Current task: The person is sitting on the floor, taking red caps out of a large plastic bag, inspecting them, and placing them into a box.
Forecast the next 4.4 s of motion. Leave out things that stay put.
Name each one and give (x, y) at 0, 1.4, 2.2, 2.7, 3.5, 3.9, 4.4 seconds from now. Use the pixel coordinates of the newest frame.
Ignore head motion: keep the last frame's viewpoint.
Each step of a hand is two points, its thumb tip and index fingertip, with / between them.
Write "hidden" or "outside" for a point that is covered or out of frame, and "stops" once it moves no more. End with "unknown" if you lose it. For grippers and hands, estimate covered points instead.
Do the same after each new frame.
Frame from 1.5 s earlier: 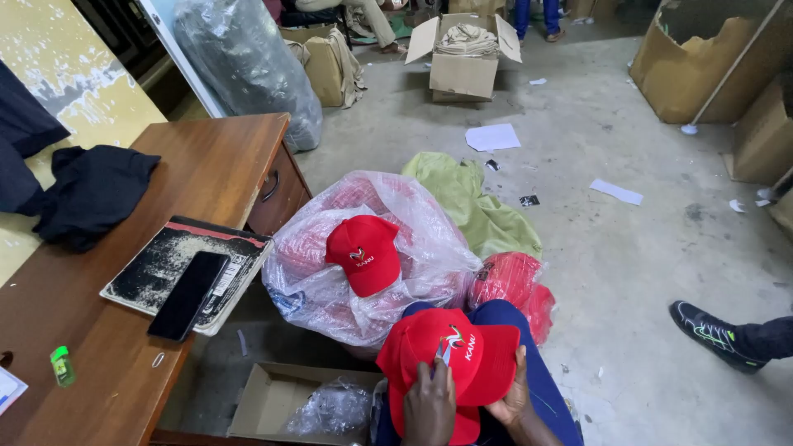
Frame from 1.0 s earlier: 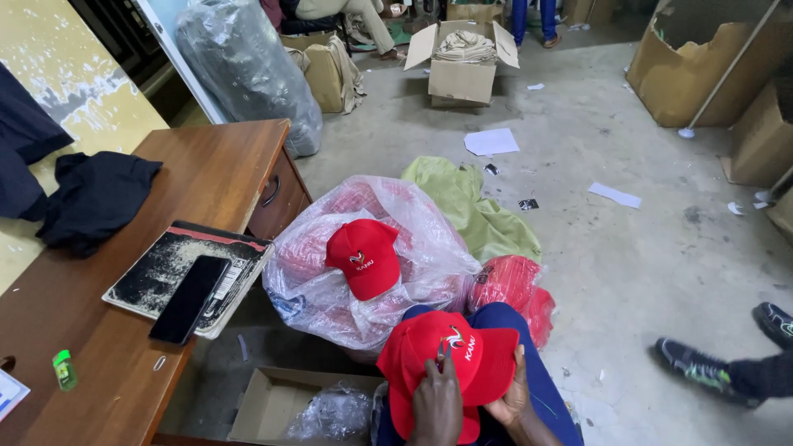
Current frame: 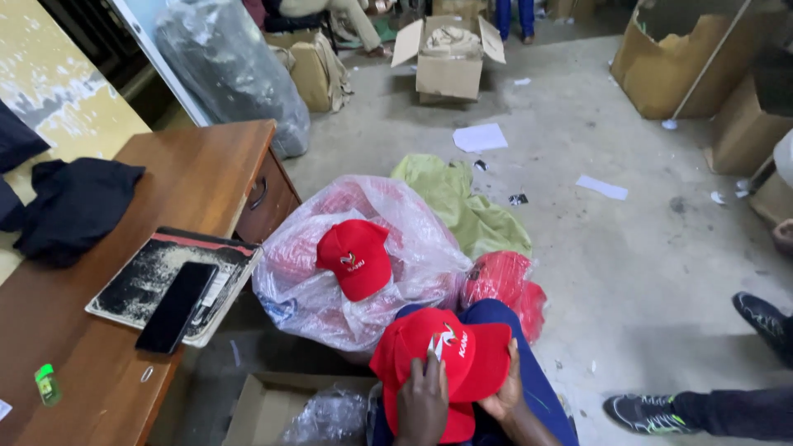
red KANU cap: (449, 352) (453, 352) (441, 351) (455, 342) (479, 341) (480, 338) (479, 334)
red KANU cap: (354, 258) (354, 258) (350, 257) (353, 260) (371, 307) (380, 303) (383, 299)
small thread snips: (435, 349) (438, 345) (355, 311) (351, 310) (373, 366) (390, 363) (391, 359)
left hand: (441, 369)/(432, 351) (441, 367)/(433, 349) (352, 281)/(365, 293) (347, 288)/(349, 287) (394, 359)/(397, 363) (409, 354)/(413, 366) (410, 352)/(414, 365)
right hand: (513, 343)/(484, 337) (511, 339)/(483, 335) (514, 334)/(484, 330) (520, 339)/(497, 333) (518, 340)/(507, 334) (519, 334)/(508, 335) (518, 334)/(500, 332)

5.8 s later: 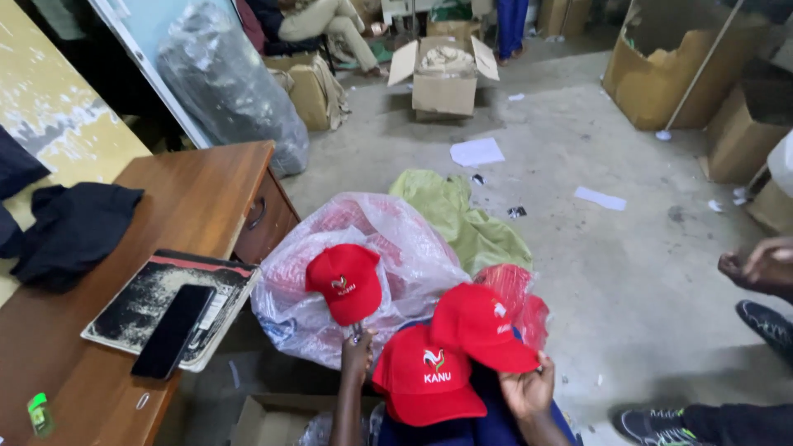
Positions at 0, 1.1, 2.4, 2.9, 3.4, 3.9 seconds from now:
red KANU cap: (481, 327) (675, 230) stops
red KANU cap: (426, 373) (419, 346) (433, 412) (427, 410) (425, 412) (433, 414)
small thread snips: (354, 333) hidden (426, 428) stops
left hand: (371, 330)/(371, 342) (417, 402)/(417, 372) (425, 443)/(423, 422) (426, 443)/(426, 426) stops
right hand: (541, 353)/(530, 342) (520, 352)/(511, 355) (501, 418)/(469, 406) (492, 416)/(465, 406) (488, 418)/(462, 403) (495, 417)/(468, 412)

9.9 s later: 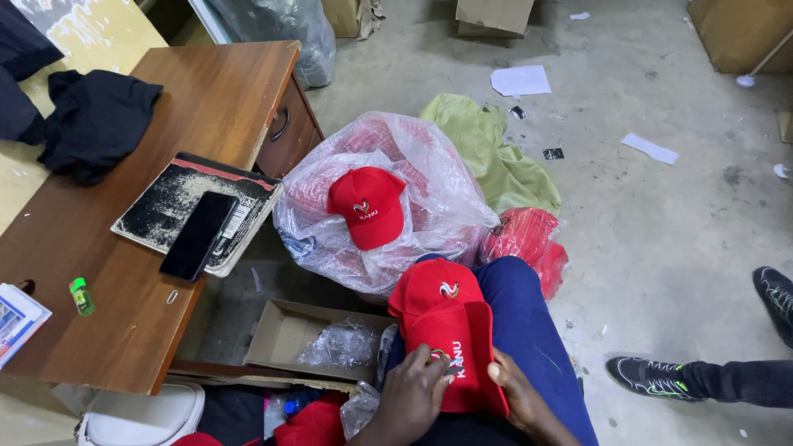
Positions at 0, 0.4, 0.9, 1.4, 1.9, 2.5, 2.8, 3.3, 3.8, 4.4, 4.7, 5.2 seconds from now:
small thread snips: (447, 369) (444, 373) (449, 370) (449, 370) (445, 375) (455, 378) (451, 381) (449, 378) (439, 368) (417, 364) stops
left hand: (447, 379)/(449, 361) (449, 381)/(448, 365) (451, 380)/(452, 365) (451, 379)/(451, 363) (452, 383)/(451, 366) (454, 390)/(456, 375) (452, 391)/(453, 376) (454, 390)/(455, 371) (449, 385)/(453, 370) (428, 370)/(430, 346) (427, 372)/(431, 350) (424, 372)/(431, 352)
right hand: (489, 367)/(463, 344) (492, 366)/(464, 343) (490, 370)/(463, 346) (493, 366)/(465, 350) (499, 361)/(467, 351) (500, 359)/(472, 347) (499, 360)/(470, 350) (499, 358)/(472, 349) (499, 362)/(470, 355) (512, 371)/(481, 352) (517, 376)/(483, 357) (519, 381)/(485, 358)

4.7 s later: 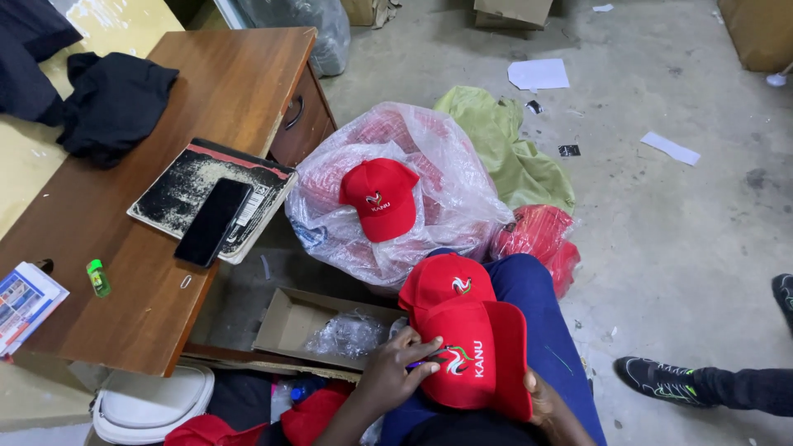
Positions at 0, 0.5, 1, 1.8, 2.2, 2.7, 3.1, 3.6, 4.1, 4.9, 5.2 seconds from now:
red KANU cap: (472, 358) (472, 358) (473, 358) (475, 356) (476, 355) (446, 282) (385, 192) (381, 193) stops
red KANU cap: (446, 282) (446, 282) (446, 282) (446, 282) (446, 282) (446, 282) (446, 282) (455, 285) (452, 334) stops
stack of red caps: hidden hidden hidden hidden hidden hidden (405, 301) (406, 292) (394, 335) hidden hidden
small thread snips: (426, 361) (427, 359) (431, 359) (436, 352) (434, 348) (455, 366) hidden hidden hidden (441, 330) (445, 328)
left hand: (435, 367)/(439, 346) (431, 367)/(439, 348) (436, 368)/(442, 344) (435, 361)/(441, 344) (438, 356)/(442, 338) (445, 360)/(458, 310) (379, 239)/(391, 216) (404, 241)/(409, 232) (431, 288)/(434, 287) (437, 341)/(441, 315) (432, 341)/(443, 315)
right hand: (524, 375)/(489, 354) (526, 380)/(492, 355) (525, 381)/(493, 354) (531, 393)/(499, 354) (526, 391)/(497, 351) (471, 320)/(467, 322) (515, 304)/(499, 304) (476, 340)/(476, 312) (493, 413)/(473, 368) (464, 329)/(465, 320) (463, 325)/(465, 327)

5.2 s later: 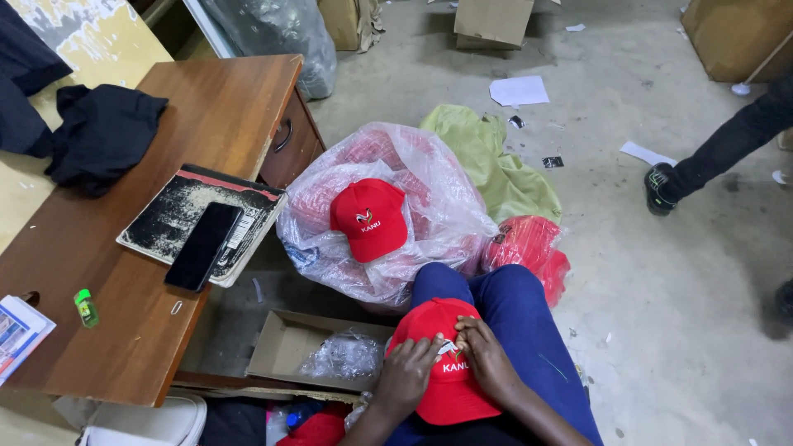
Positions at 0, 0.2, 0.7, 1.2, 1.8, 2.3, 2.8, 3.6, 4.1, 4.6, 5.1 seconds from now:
red KANU cap: (446, 359) (446, 359) (446, 361) (446, 362) (452, 360) (443, 333) (461, 305) (454, 336) (450, 344) (450, 347) (448, 353)
small thread snips: (440, 347) (441, 346) (435, 353) (435, 349) (431, 358) (429, 381) (468, 391) (435, 347) (435, 355) (434, 356) (437, 363)
left hand: (427, 361)/(437, 334) (422, 362)/(438, 333) (430, 359)/(433, 337) (424, 360)/(432, 335) (450, 376)/(443, 336) (417, 377)/(439, 353) (469, 382)/(476, 350) (431, 360)/(434, 337) (426, 367)/(431, 352) (425, 368)/(431, 357) (430, 368)/(437, 363)
right hand: (458, 343)/(460, 344) (458, 343)/(459, 343) (469, 329)/(464, 327) (468, 328)/(465, 329) (494, 320)/(493, 324) (510, 318)/(516, 304) (501, 352)/(474, 325) (513, 337)/(484, 328) (504, 340)/(482, 333) (501, 343)/(480, 335) (491, 341)/(465, 334)

